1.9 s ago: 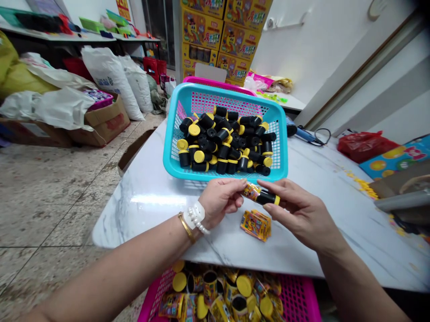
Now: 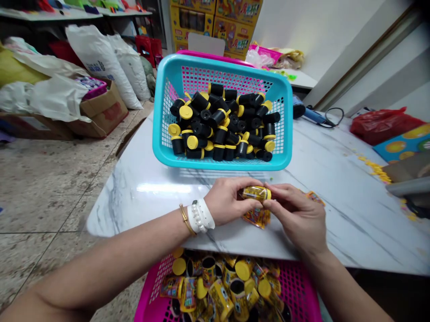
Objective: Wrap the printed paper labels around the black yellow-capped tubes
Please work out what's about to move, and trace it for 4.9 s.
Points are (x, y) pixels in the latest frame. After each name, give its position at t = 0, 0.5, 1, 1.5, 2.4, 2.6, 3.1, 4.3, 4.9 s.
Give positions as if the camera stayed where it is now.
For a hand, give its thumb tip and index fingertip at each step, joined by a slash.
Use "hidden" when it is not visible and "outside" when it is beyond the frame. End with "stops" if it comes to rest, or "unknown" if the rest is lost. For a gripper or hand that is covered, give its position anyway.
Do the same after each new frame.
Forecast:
yellow printed label sleeve: (254, 192) (255, 197) (256, 195) (256, 190) (255, 193) (256, 195) (262, 266) hidden hidden
black yellow-capped tube: (261, 193) (260, 198) (261, 196) (262, 193) (258, 195) (259, 197) (268, 273) hidden hidden
yellow printed label sleeve: hidden hidden hidden hidden hidden hidden hidden (252, 192) (254, 179)
left hand: (264, 205)/(267, 188) (263, 202)/(269, 197) (262, 203)/(267, 196) (268, 191)/(255, 196) (261, 183)/(253, 194) (264, 181)/(255, 195) (254, 171)/(247, 189) (254, 187)/(245, 196) (250, 174)/(248, 182)
right hand: (264, 201)/(264, 186) (262, 200)/(257, 196) (262, 199)/(256, 194) (266, 193)/(262, 196) (264, 194)/(254, 184) (263, 200)/(261, 191) (267, 271)/(258, 268) (253, 185)/(255, 197) (260, 170)/(255, 192)

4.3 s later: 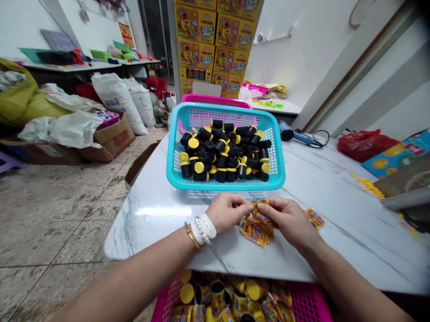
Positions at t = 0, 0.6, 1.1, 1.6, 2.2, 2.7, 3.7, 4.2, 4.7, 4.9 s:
yellow printed label sleeve: (256, 210) (256, 198) (250, 194) (247, 192) (250, 194) (246, 199) (241, 181) stops
black yellow-capped tube: hidden hidden hidden hidden hidden hidden (257, 174) (257, 179) (255, 183) (257, 186)
left hand: (257, 206)/(250, 214) (252, 194)/(251, 201) (248, 193)/(243, 194) (241, 185)/(236, 193) (249, 194)/(249, 194) (252, 197)/(248, 204) (241, 180)/(238, 184) (239, 178)/(235, 181) stops
right hand: (256, 203)/(258, 215) (260, 190)/(259, 210) (254, 192)/(253, 204) (253, 188)/(254, 204) (253, 190)/(252, 204) (250, 171)/(250, 174) (256, 176)/(258, 168) (256, 178)/(256, 172) (253, 187)/(256, 178) (254, 188)/(257, 181)

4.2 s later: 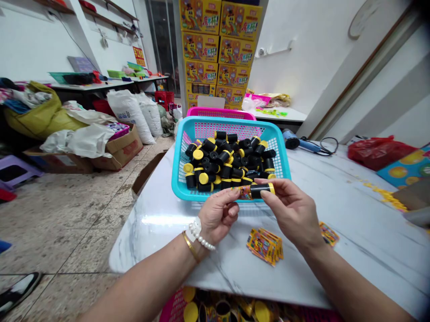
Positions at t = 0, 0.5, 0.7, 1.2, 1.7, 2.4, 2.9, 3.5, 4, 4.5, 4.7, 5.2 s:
yellow printed label sleeve: (245, 191) (242, 194) (243, 194) (245, 196) (246, 199) (247, 192) (249, 196) (240, 202) (247, 203) (248, 200) stops
black yellow-capped tube: (262, 191) (259, 195) (262, 198) (262, 196) (262, 200) (265, 196) (265, 197) (257, 202) stops
left hand: (243, 190)/(239, 192) (242, 190)/(239, 192) (241, 190)/(237, 192) (248, 191)/(242, 196) (246, 195)/(241, 200) (247, 194)/(237, 186) (252, 197)/(241, 188) (259, 206)/(252, 197) (264, 212)/(261, 194) (258, 205)/(252, 187) (254, 198)/(247, 197) (245, 193)/(238, 202)
right hand: (260, 190)/(261, 183) (258, 199)/(261, 190) (259, 200)/(262, 193) (265, 192)/(264, 192) (258, 202)/(263, 195) (260, 201)/(267, 190) (259, 200)/(262, 193) (260, 209)/(255, 192) (257, 210)/(259, 199) (258, 209)/(258, 197) (260, 207)/(261, 194) (260, 209)/(261, 199)

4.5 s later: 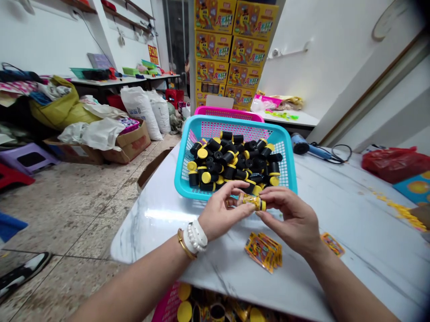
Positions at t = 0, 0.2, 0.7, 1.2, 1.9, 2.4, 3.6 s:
yellow printed label sleeve: (250, 202) (254, 202) (252, 203) (255, 202) (246, 205) (250, 210) (254, 210)
left hand: (259, 209)/(254, 190) (256, 201)/(249, 200) (247, 195)/(239, 204) (250, 197)/(240, 194) (259, 205)/(252, 197) (259, 217)/(265, 205) (259, 216)/(260, 206)
right hand: (259, 213)/(260, 201) (262, 210)/(264, 198) (261, 213)/(263, 203) (261, 214)/(265, 204) (259, 214)/(257, 205) (258, 207)/(256, 202) (261, 202)/(256, 209)

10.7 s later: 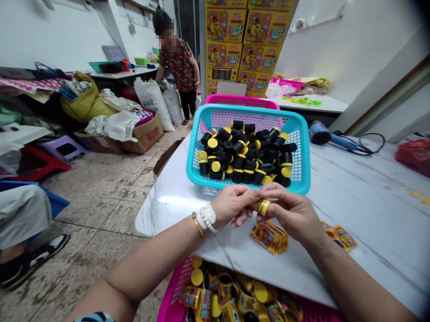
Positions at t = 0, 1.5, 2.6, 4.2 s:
yellow printed label sleeve: (260, 206) (261, 202) (251, 297) hidden
black yellow-capped tube: (263, 207) (262, 203) (253, 304) hidden
left hand: (262, 189)/(257, 203) (257, 183)/(250, 221) (259, 197)/(250, 204) (256, 193)/(254, 200)
right hand: (266, 208)/(263, 198) (260, 209)/(255, 203) outside/(281, 309) (263, 197)/(259, 198)

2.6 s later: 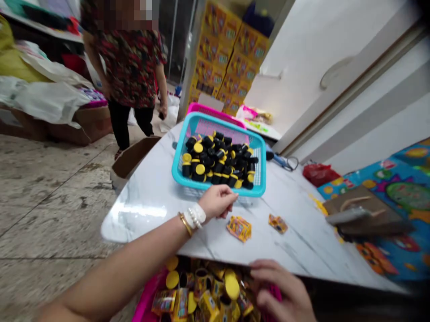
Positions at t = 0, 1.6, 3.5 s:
yellow printed label sleeve: hidden (238, 204) (232, 194)
left hand: (238, 198)/(232, 204) (236, 195)/(233, 202) (235, 193)/(229, 196)
right hand: (257, 296)/(252, 283) (240, 199)/(235, 201) (241, 183)/(238, 171)

